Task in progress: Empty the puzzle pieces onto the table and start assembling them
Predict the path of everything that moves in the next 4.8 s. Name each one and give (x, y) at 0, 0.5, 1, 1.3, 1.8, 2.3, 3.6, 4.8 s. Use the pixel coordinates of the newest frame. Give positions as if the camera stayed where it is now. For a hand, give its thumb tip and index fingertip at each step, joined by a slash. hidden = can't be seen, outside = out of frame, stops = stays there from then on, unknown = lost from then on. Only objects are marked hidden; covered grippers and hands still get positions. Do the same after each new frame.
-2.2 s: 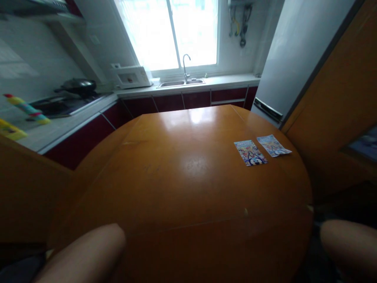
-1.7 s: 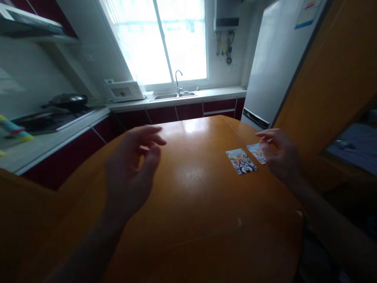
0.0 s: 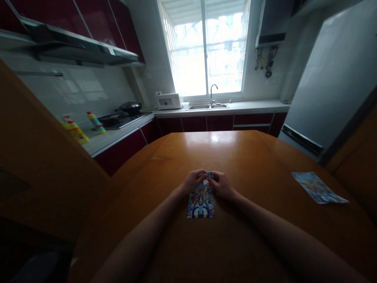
small cartoon jigsaw puzzle pieces: (201, 200) (203, 200) (203, 200) (203, 200) (203, 199) (203, 198) (209, 197) (208, 195)
left hand: (209, 175)/(209, 178) (209, 175)/(206, 182) (207, 175)/(210, 175) (208, 174)/(210, 177) (198, 191)/(200, 182) (194, 183)/(201, 180) (191, 186)/(191, 184) (207, 183)/(208, 182)
right hand: (208, 178)/(208, 181) (210, 175)/(209, 179) (210, 175)/(211, 181) (211, 175)/(211, 179) (214, 177)/(209, 173) (206, 192)/(205, 189) (214, 177)/(212, 176) (212, 179)/(213, 183)

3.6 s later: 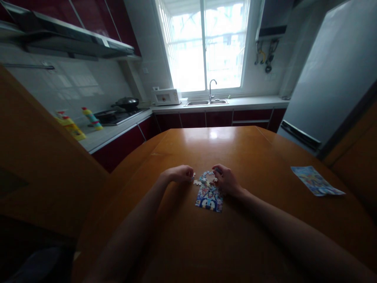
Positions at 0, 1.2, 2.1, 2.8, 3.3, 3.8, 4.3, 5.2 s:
small cartoon jigsaw puzzle pieces: (209, 192) (208, 189) (208, 189) (208, 189) (208, 189) (208, 188) (209, 187) (202, 193)
left hand: (191, 181)/(191, 180) (207, 177)/(208, 177) (205, 167)/(209, 168) (206, 171)/(207, 172) (212, 174)/(213, 172) (206, 172)/(208, 172) (199, 191)/(203, 188) (192, 189)/(196, 193)
right hand: (214, 172)/(211, 171) (212, 174)/(213, 178) (213, 170)/(211, 171) (218, 169)/(219, 173) (218, 174)/(216, 178) (221, 174)/(218, 176) (213, 197)/(214, 191) (209, 180)/(203, 181)

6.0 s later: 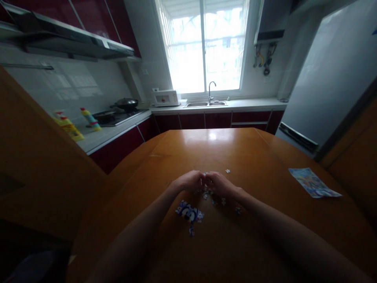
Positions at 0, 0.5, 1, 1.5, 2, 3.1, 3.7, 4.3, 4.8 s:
left hand: (202, 189)/(202, 189) (201, 180)/(203, 181) (198, 178)/(202, 178) (202, 174)/(205, 169) (207, 171)/(208, 165) (209, 168)/(210, 167) (212, 172)/(209, 170) (187, 201)/(195, 196) (182, 218)/(187, 207)
right hand: (209, 182)/(205, 185) (210, 188)/(208, 186) (212, 176)/(208, 178) (206, 176)/(205, 178) (204, 175)/(204, 178) (207, 173)/(205, 173) (210, 167)/(211, 169) (206, 199)/(204, 199) (199, 218)/(197, 204)

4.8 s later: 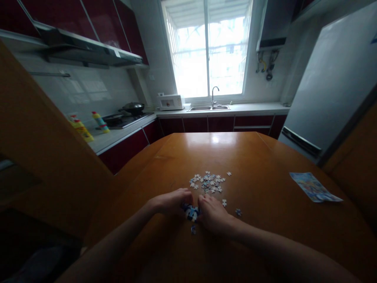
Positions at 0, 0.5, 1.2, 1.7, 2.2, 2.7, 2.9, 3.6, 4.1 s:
left hand: (184, 218)/(190, 207) (201, 186)/(203, 188) (197, 183)/(201, 183) (193, 196)/(194, 197) (196, 206)/(198, 202) (196, 199)/(195, 200) (195, 191)/(200, 192) (195, 186)/(199, 186) (205, 201)/(207, 197)
right hand: (201, 218)/(199, 205) (210, 186)/(209, 191) (213, 180)/(211, 182) (213, 206)/(211, 202) (215, 199)/(215, 199) (214, 204)/(211, 201) (213, 199)/(212, 197) (213, 187)/(211, 189) (208, 199)/(208, 197)

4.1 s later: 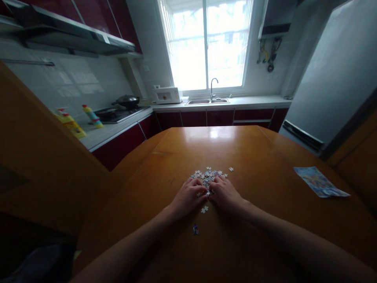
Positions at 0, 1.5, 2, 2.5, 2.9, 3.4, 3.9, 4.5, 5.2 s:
small cartoon jigsaw puzzle pieces: (207, 183) (207, 183) (214, 184) (216, 184) (218, 183) (224, 187) (224, 184) (219, 188) (212, 193)
left hand: (207, 197)/(209, 194) (198, 196)/(199, 196) (202, 191)/(204, 194) (202, 188)/(204, 190) (210, 205)/(219, 191) (214, 184)/(219, 172) (214, 185)/(213, 173) (216, 184)/(213, 168) (200, 170)/(202, 164)
right hand: (210, 196)/(210, 193) (212, 180)/(211, 184) (227, 162)/(223, 164) (230, 161)/(225, 163) (230, 161)/(225, 163) (236, 155)/(229, 157) (230, 203)/(227, 207) (220, 188)/(215, 178) (213, 180)/(216, 173)

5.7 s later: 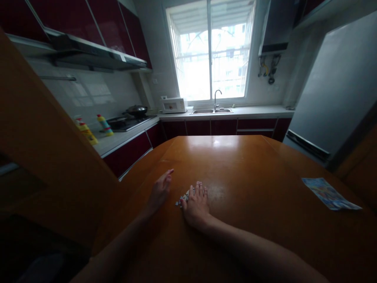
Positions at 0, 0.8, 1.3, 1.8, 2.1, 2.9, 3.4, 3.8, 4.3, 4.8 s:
small cartoon jigsaw puzzle pieces: (187, 199) (179, 199) (179, 196) stops
blue printed puzzle pouch: (328, 194) (328, 194) (328, 194) (302, 194) (229, 207) (219, 208) (219, 208) (217, 209) (158, 185) (159, 186)
left hand: (170, 175)/(173, 170) (189, 208)/(186, 187) (216, 224)/(217, 197) (193, 188)/(196, 176) (228, 218)/(229, 201) (215, 208)/(215, 195) (208, 212)/(216, 201) (206, 198)/(213, 198) (154, 181)/(153, 176) (232, 208)/(231, 191)
right hand: (182, 199)/(191, 186) (206, 169)/(199, 171) (270, 182)/(263, 183) (278, 203)/(278, 198) (235, 230)/(227, 232) (227, 217)/(221, 216) (223, 237)/(215, 220) (224, 236)/(216, 223) (230, 213)/(224, 208) (237, 198)/(236, 184)

